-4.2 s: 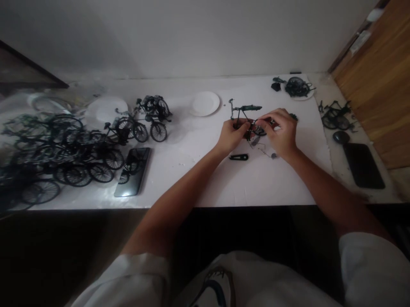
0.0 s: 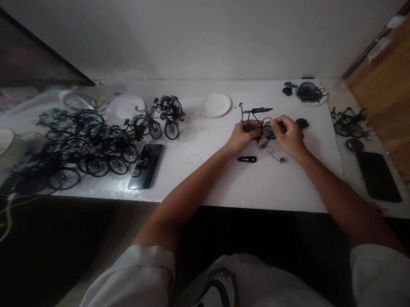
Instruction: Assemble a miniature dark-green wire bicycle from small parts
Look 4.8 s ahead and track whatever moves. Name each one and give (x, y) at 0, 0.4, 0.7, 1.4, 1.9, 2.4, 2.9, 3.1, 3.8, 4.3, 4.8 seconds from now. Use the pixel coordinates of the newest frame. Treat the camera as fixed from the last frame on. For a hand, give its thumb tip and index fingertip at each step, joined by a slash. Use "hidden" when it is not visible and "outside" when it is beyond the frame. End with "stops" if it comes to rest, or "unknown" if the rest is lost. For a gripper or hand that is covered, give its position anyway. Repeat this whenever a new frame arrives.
thin black rubber ring: (266, 123) (265, 124) (264, 125) (262, 126) (262, 124) (261, 124) (258, 123) stops
right hand: (270, 121)/(273, 128) (268, 122)/(272, 129) (265, 126)/(271, 131) (262, 131)/(269, 132) (263, 128)/(268, 130) (279, 117)/(276, 110) (267, 125)/(270, 125) (267, 126)/(274, 126) stops

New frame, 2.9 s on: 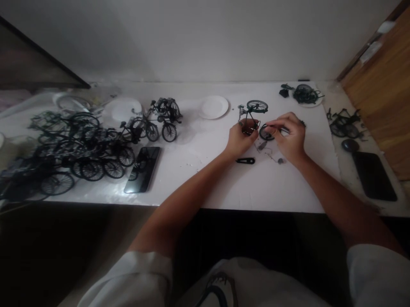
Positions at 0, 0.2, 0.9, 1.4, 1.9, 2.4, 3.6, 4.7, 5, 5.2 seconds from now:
small thin screwdriver: (277, 127) (276, 127) (276, 126) (276, 125) (275, 127) (272, 129) (266, 131) (266, 128) (268, 130) (267, 132)
right hand: (265, 126)/(268, 126) (265, 127)/(272, 127) (266, 125)/(273, 125) (267, 124)/(273, 125) (265, 125)/(272, 127) (262, 129)/(263, 129) (262, 133)/(267, 131) (263, 128)/(268, 136) (263, 129)/(267, 133) (262, 132)/(267, 131)

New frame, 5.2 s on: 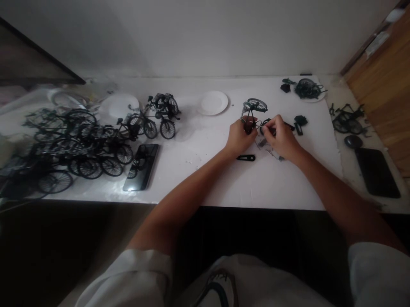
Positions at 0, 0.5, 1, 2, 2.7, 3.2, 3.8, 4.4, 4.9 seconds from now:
right hand: (262, 129)/(267, 127) (263, 125)/(267, 131) (262, 128)/(267, 128) (262, 124)/(267, 131) (260, 128)/(266, 130) (259, 125)/(265, 131) (265, 122)/(269, 128) stops

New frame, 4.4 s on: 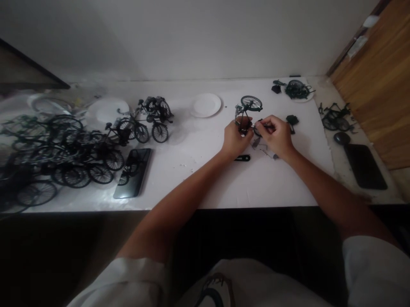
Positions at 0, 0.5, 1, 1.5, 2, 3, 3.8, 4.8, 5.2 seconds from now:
small thin screwdriver: (263, 126) (265, 124) (266, 125) (266, 125) (261, 126) (259, 127) (275, 119) (268, 116) (280, 137)
right hand: (256, 123)/(261, 128) (258, 121)/(263, 127) (257, 120)/(263, 126) (257, 121)/(263, 126) (254, 127)/(258, 123) (256, 126)/(259, 130) (266, 114)/(271, 125) (271, 116)/(262, 114) (265, 145)/(279, 143)

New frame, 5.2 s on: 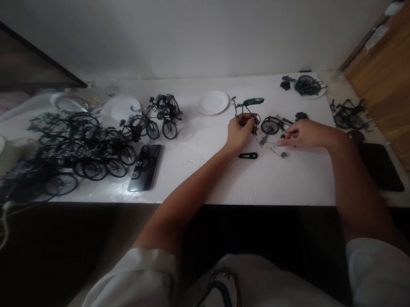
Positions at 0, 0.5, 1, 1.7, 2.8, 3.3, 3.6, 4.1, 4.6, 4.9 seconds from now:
partly assembled dark-green miniature bicycle frame: (247, 113) (247, 114) (255, 115) stops
thin black rubber ring: (256, 119) (257, 119) (264, 121) stops
small thin screwdriver: (288, 134) (285, 138) (280, 121) stops
small silver sprocket: (284, 154) (281, 154) (271, 120) (269, 122) (268, 121) (265, 122) stops
left hand: (251, 119)/(255, 117) (252, 120)/(256, 118) (259, 125)/(263, 123) (260, 126)/(262, 125) stops
right hand: (272, 142)/(286, 140) (276, 154)/(286, 151) (266, 121)/(270, 125) (267, 122)/(270, 126) (266, 121)/(271, 127) (263, 124)/(269, 125) stops

